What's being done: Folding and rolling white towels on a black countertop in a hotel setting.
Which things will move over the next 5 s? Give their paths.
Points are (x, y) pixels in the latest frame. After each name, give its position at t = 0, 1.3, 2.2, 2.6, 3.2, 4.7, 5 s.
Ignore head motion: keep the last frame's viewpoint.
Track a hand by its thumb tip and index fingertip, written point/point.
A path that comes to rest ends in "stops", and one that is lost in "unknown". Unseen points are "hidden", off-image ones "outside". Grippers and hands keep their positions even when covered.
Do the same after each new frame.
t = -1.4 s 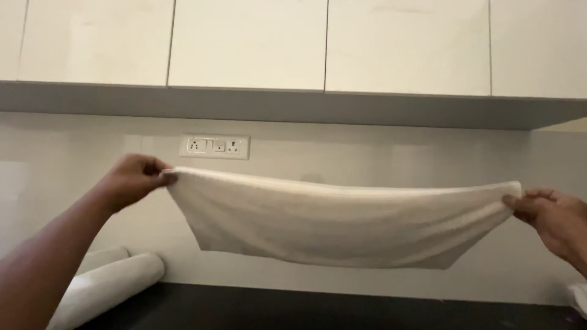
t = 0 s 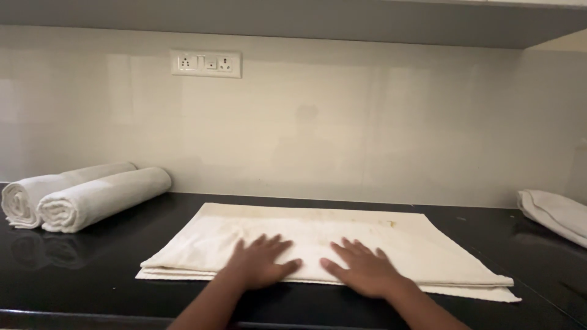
white towel with yellowish stains: (319, 244) (319, 241) (318, 240) (320, 236) (321, 237) (331, 248) (324, 248)
left hand: (299, 261)/(290, 241) (208, 252)/(211, 226) (201, 246)/(191, 227) (289, 234)/(277, 228) (299, 247)/(271, 231) (275, 243)/(261, 231) (278, 241)/(254, 248)
right hand: (322, 264)/(333, 242) (431, 265)/(436, 249) (451, 276)/(447, 262) (427, 255)/(436, 239) (427, 268)/(434, 250) (343, 251)/(360, 235) (342, 251)/(359, 234)

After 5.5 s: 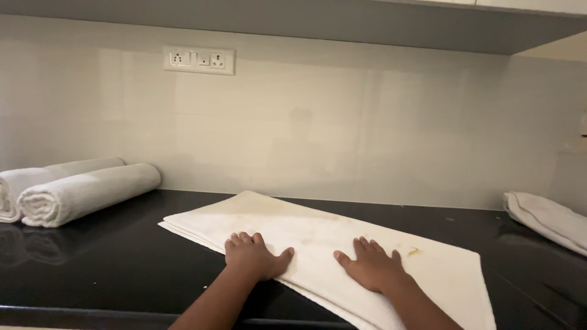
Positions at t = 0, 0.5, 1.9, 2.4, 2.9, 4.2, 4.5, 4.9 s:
white towel with yellowish stains: (323, 249) (324, 249) (314, 260) (307, 258) (297, 259) (303, 258) (308, 252) (308, 257)
left hand: (291, 253)/(254, 234) (290, 253)/(252, 237) (279, 243)/(243, 229) (281, 245)/(249, 230) (273, 244)/(254, 230) (272, 223)/(263, 226) (270, 229)/(266, 219) (271, 232)/(268, 221)
right hand: (336, 256)/(358, 240) (355, 252)/(357, 245) (337, 243)/(344, 229) (335, 251)/(354, 234) (314, 249)/(353, 259) (326, 227)/(347, 232) (332, 230)/(348, 220) (334, 233)/(347, 221)

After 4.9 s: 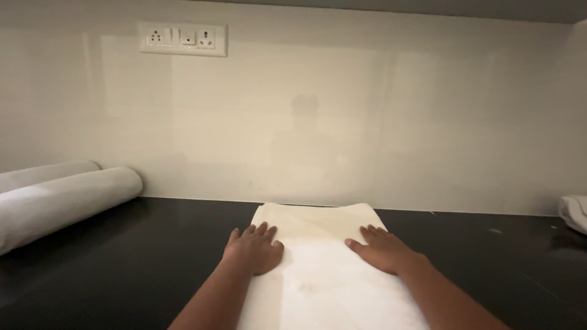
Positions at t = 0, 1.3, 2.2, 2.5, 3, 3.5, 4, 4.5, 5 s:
left hand: (276, 242)/(273, 227) (284, 241)/(295, 240) (279, 232)/(277, 222) (282, 238)/(276, 235) (280, 248)/(266, 231) (265, 253)/(250, 235) (255, 251)/(255, 253) (260, 259)/(260, 259) (232, 266)/(256, 258)
right hand: (349, 241)/(364, 227) (325, 249)/(342, 234) (346, 256)/(367, 240) (342, 256)/(364, 239) (344, 249)/(365, 233) (344, 248)/(371, 257) (359, 272)/(379, 257) (363, 271)/(382, 257) (387, 260)/(384, 260)

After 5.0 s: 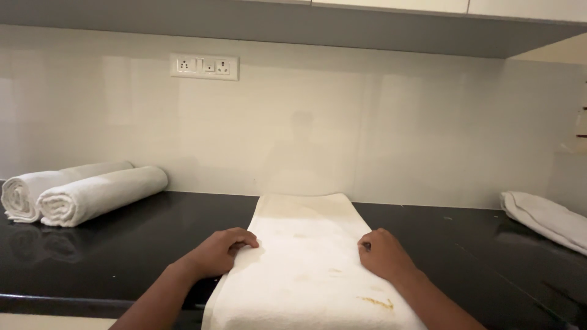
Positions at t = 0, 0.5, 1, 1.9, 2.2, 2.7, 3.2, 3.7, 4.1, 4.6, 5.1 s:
white towel with yellowish stains: (305, 257) (305, 256) (305, 257) (304, 261) (308, 261) (304, 259) (322, 248) (321, 256) (316, 257) (315, 254) (309, 257)
left hand: (235, 253)/(255, 246) (226, 261)/(255, 258) (222, 273)/(264, 257) (218, 281)/(253, 270) (230, 290)/(259, 264) (236, 304)/(261, 259) (243, 320)/(267, 293) (265, 256)/(232, 278) (268, 254)/(245, 262) (265, 248)/(254, 251) (260, 241)/(250, 252)
right hand: (362, 247)/(361, 247) (363, 251)/(362, 250) (365, 250)/(363, 248) (365, 254)/(362, 252) (368, 252)/(364, 251) (342, 254)/(338, 250) (275, 281)/(273, 268) (298, 235)/(290, 263) (280, 273)/(278, 272) (273, 256)/(285, 271) (330, 292)/(313, 272)

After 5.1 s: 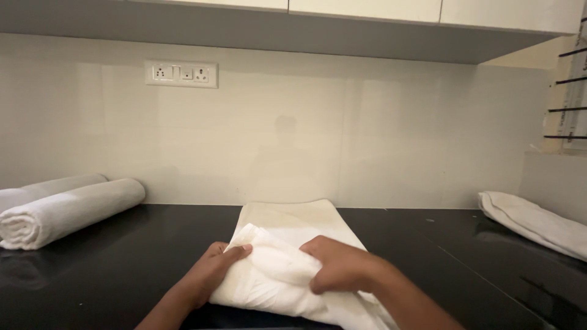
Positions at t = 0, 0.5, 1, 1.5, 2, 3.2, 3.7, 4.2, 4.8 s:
white towel with yellowish stains: (295, 258) (300, 259) (298, 252) (299, 255) (295, 258) (296, 255) (294, 255) (296, 251) (297, 245)
left hand: (247, 245)/(237, 256) (240, 238)/(235, 250) (226, 239)/(242, 245) (221, 252)/(236, 245) (241, 259)/(242, 268) (241, 277)/(251, 254) (241, 287)/(245, 283) (225, 307)/(247, 278) (232, 264)/(217, 282)
right hand: (315, 292)/(299, 273) (377, 281)/(359, 266) (369, 240)/(376, 259) (381, 263)/(370, 258) (375, 257)/(364, 259) (368, 273)/(370, 269) (376, 273)/(368, 276) (392, 307)/(366, 272) (391, 271)/(384, 273)

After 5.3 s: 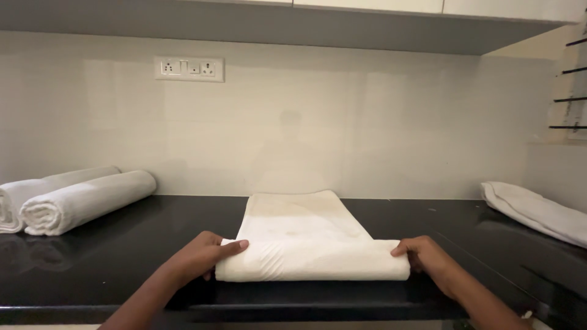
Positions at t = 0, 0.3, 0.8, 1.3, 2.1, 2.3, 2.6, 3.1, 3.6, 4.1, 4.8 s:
left hand: (246, 244)/(230, 267) (247, 246)/(228, 266) (242, 253)/(233, 245) (243, 252)/(244, 251) (245, 259)/(241, 259) (249, 273)/(242, 255) (238, 282)/(243, 257) (235, 275)/(237, 249) (234, 240)/(228, 244) (237, 233)/(226, 250) (230, 225)/(213, 227)
right hand: (396, 249)/(392, 260) (391, 251)/(389, 256) (375, 249)/(382, 241) (379, 251)/(372, 250) (379, 282)/(375, 258) (393, 276)/(379, 257) (392, 272)/(378, 259) (392, 268)/(378, 257) (382, 244)/(376, 243) (376, 236)/(375, 246) (367, 236)/(379, 216)

